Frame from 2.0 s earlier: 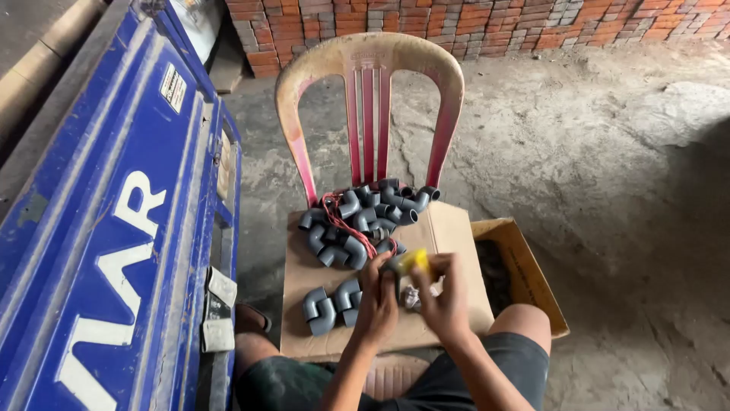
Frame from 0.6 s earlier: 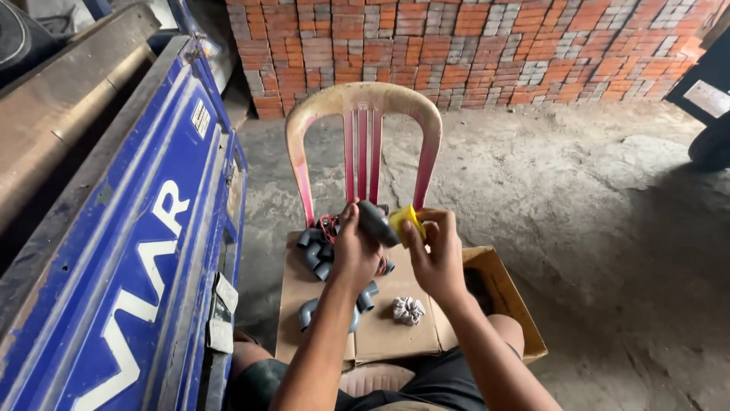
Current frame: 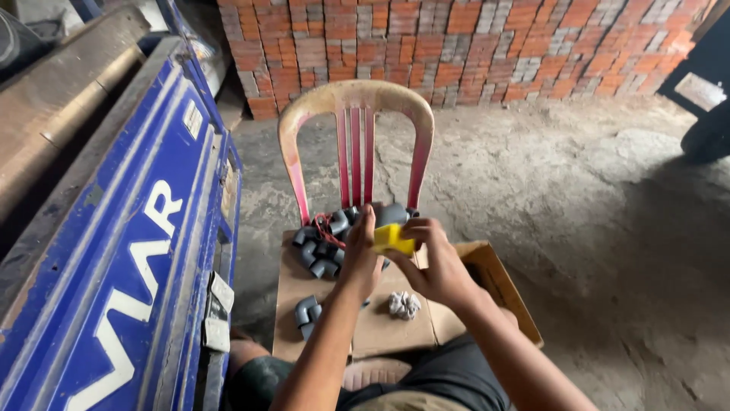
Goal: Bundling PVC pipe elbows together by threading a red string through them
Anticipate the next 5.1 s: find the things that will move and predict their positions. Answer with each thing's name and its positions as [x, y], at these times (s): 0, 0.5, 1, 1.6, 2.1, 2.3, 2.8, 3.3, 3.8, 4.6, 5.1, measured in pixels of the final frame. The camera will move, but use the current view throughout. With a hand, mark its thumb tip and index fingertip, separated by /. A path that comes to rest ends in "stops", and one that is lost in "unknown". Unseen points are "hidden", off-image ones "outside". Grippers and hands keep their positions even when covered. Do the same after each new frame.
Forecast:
gray PVC elbow: [390, 217] [389, 222] [392, 230] [381, 246] [371, 246] [387, 268] [379, 249] [378, 250] [372, 254] [382, 255] [379, 255]
yellow sponge: [394, 239] [389, 244] [396, 251] [399, 241] [415, 240] [398, 253] [401, 244] [409, 239] [412, 249] [406, 223] [405, 241]
left hand: [383, 253]/[370, 207] [376, 222]/[383, 226] [376, 232]/[386, 235] [369, 232]/[380, 230] [359, 235]/[376, 239] [382, 241]/[395, 244] [369, 235]/[376, 232] [386, 251]/[368, 240] [369, 236]/[358, 241] [389, 273]/[363, 232] [372, 257]/[349, 228]
right hand: [386, 254]/[403, 235] [389, 260]/[407, 247] [392, 266]/[409, 248] [397, 253]/[409, 245] [411, 249]/[421, 245] [397, 265]/[411, 258] [401, 249]/[407, 242] [410, 240]/[416, 231] [412, 249]/[417, 240] [404, 229]/[407, 217] [401, 244]/[403, 236]

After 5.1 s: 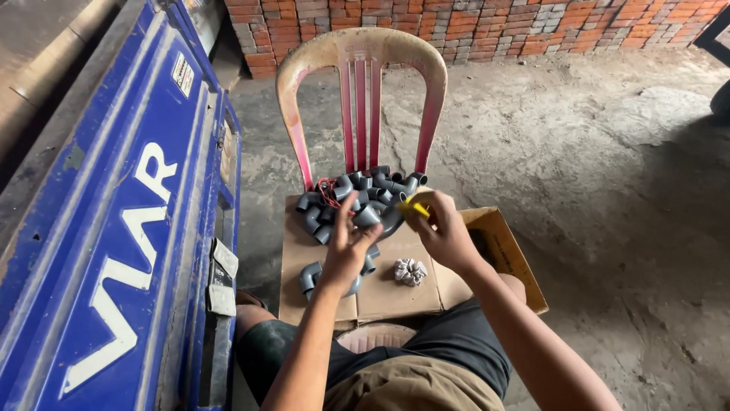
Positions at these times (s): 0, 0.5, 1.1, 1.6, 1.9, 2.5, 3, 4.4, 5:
gray PVC elbow: [386, 221] [359, 221] [378, 229] [374, 227] [374, 220] [373, 212] [371, 197] [359, 219] [370, 223]
yellow sponge: [413, 208] [406, 235] [405, 205] [386, 208] [391, 196] [387, 187] [399, 181] [393, 235] [393, 235]
crumpled white cloth: [409, 272] [409, 272] [409, 272] [409, 272] [409, 272] [409, 272] [409, 272] [414, 271] [385, 214]
left hand: [378, 224]/[353, 193] [345, 211]/[357, 207] [362, 211]/[370, 222] [360, 203]/[364, 214] [362, 199]/[362, 209] [368, 189]/[362, 189] [380, 204]/[367, 183] [343, 213]/[356, 218] [360, 213]/[368, 218]
right hand: [409, 211]/[411, 202] [405, 237]/[402, 225] [405, 213]/[421, 205] [386, 217]/[399, 205] [388, 205]/[403, 198] [382, 197]/[399, 186] [400, 187]/[413, 178] [410, 286]/[415, 269] [388, 223]/[392, 215]

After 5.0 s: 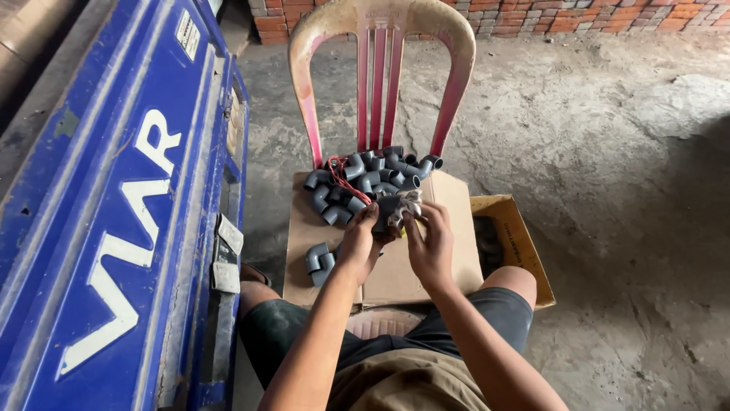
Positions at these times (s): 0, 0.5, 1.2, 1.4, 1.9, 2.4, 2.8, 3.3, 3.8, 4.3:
gray PVC elbow: [386, 212] [390, 206] [389, 210] [381, 190] [388, 203] [383, 193] [393, 195] [375, 181] [376, 209] [353, 206]
crumpled white cloth: [407, 207] [411, 200] [402, 210] [399, 213] [409, 187] [404, 183] hidden hidden hidden [388, 226]
left hand: [376, 201]/[385, 206] [383, 193]/[389, 201] [390, 195]/[395, 200] [378, 187]/[379, 187] [383, 193]/[389, 194] [382, 180]/[387, 185] [404, 183]/[405, 183] [368, 186]/[366, 185] [371, 217]/[362, 216] [343, 214]/[339, 216]
right hand: [407, 214]/[411, 207] [421, 201]/[424, 196] [399, 197]/[387, 208] [389, 221]/[398, 203] [409, 199]/[411, 195] [408, 194]/[413, 184] [394, 181]/[393, 184] [375, 210]/[380, 203] [386, 229]/[390, 228] [399, 229]/[394, 233]

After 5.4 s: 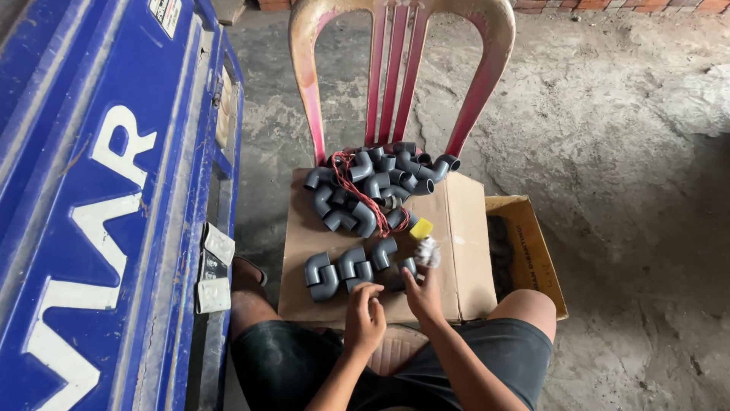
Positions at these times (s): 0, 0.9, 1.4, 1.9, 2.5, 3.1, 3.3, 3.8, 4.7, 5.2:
red string: [358, 194] [349, 180] [374, 157] [391, 100] [447, 20] [548, 119] [547, 144] [467, 273] [465, 320] [460, 358]
tied pair of gray PVC elbows: hidden hidden [350, 168] [344, 171] [400, 241] [418, 295] [410, 309] [411, 312] [404, 309] [417, 311]
left hand: [373, 301]/[381, 289] [357, 280]/[368, 280] [363, 279]/[371, 275] [358, 275]/[366, 269] [393, 265]/[374, 247] [422, 291]/[417, 279] [411, 303]/[411, 295] [411, 302]/[414, 278] [407, 296]/[408, 288] [414, 287]/[418, 286]
right hand: [405, 268]/[411, 264] [373, 226]/[367, 230] [403, 149]/[390, 148] [467, 86]/[442, 73] outside outside/[648, 49] [707, 137]/[634, 79] [485, 257]/[478, 259] [425, 306]/[424, 280] [444, 285]/[443, 284]

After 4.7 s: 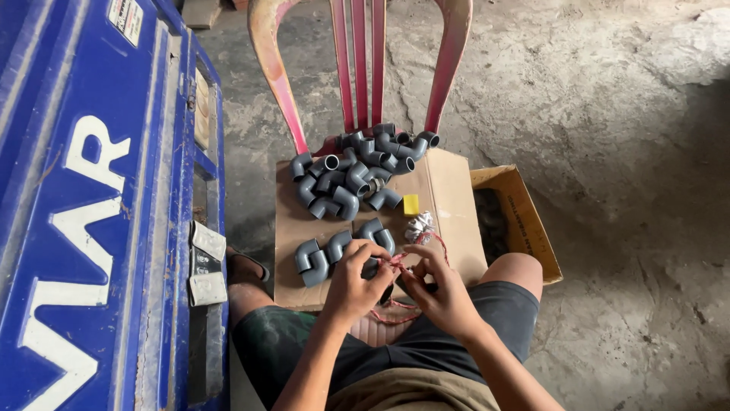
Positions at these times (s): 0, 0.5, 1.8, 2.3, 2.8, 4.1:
red string: [401, 265] [400, 284] [546, 240] [424, 262] [468, 174] [446, 222]
tied pair of gray PVC elbows: [386, 280] [399, 280] [351, 258] [351, 265] [361, 275] [372, 267]
left hand: [388, 268]/[389, 260] [394, 259]/[398, 257] [344, 236]/[346, 237] [348, 237]/[351, 235] [362, 254]/[369, 254] [391, 254]/[394, 244]
right hand: [405, 274]/[402, 250] [421, 253]/[420, 252] outside [410, 273]/[403, 268] [461, 178]/[490, 145] [389, 229]/[388, 225]

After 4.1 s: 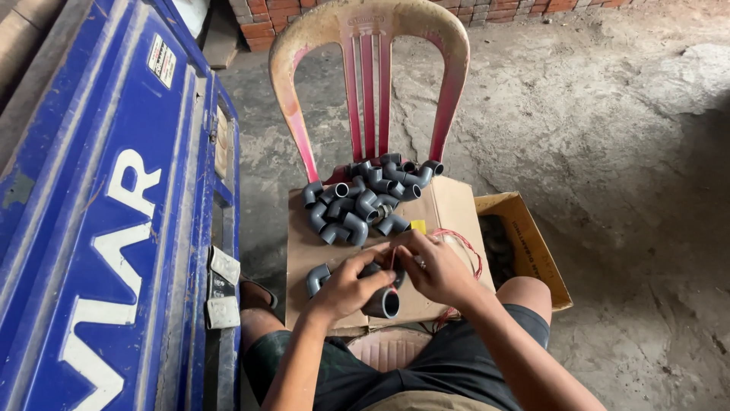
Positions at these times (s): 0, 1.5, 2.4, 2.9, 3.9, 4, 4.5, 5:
red string: [451, 245] [430, 251] [424, 249] [416, 252] [402, 271] [382, 282] [397, 283] [399, 274]
tied pair of gray PVC elbows: [382, 289] [393, 286] [377, 280] [368, 293] [348, 293] [342, 290] [361, 286] [359, 288]
left hand: [400, 276]/[402, 266] [380, 274]/[396, 270] [366, 270]/[370, 256] [364, 260]/[383, 262] [357, 261]/[365, 253] [347, 260]/[353, 250] [371, 262]/[368, 233] [373, 269]/[374, 235]
right hand: [398, 252]/[397, 249] [404, 246]/[400, 244] [397, 249]/[398, 253] [392, 265]/[393, 252] [421, 240]/[422, 228] [431, 256]/[438, 240] [445, 265]/[429, 269] [413, 218]/[403, 230]

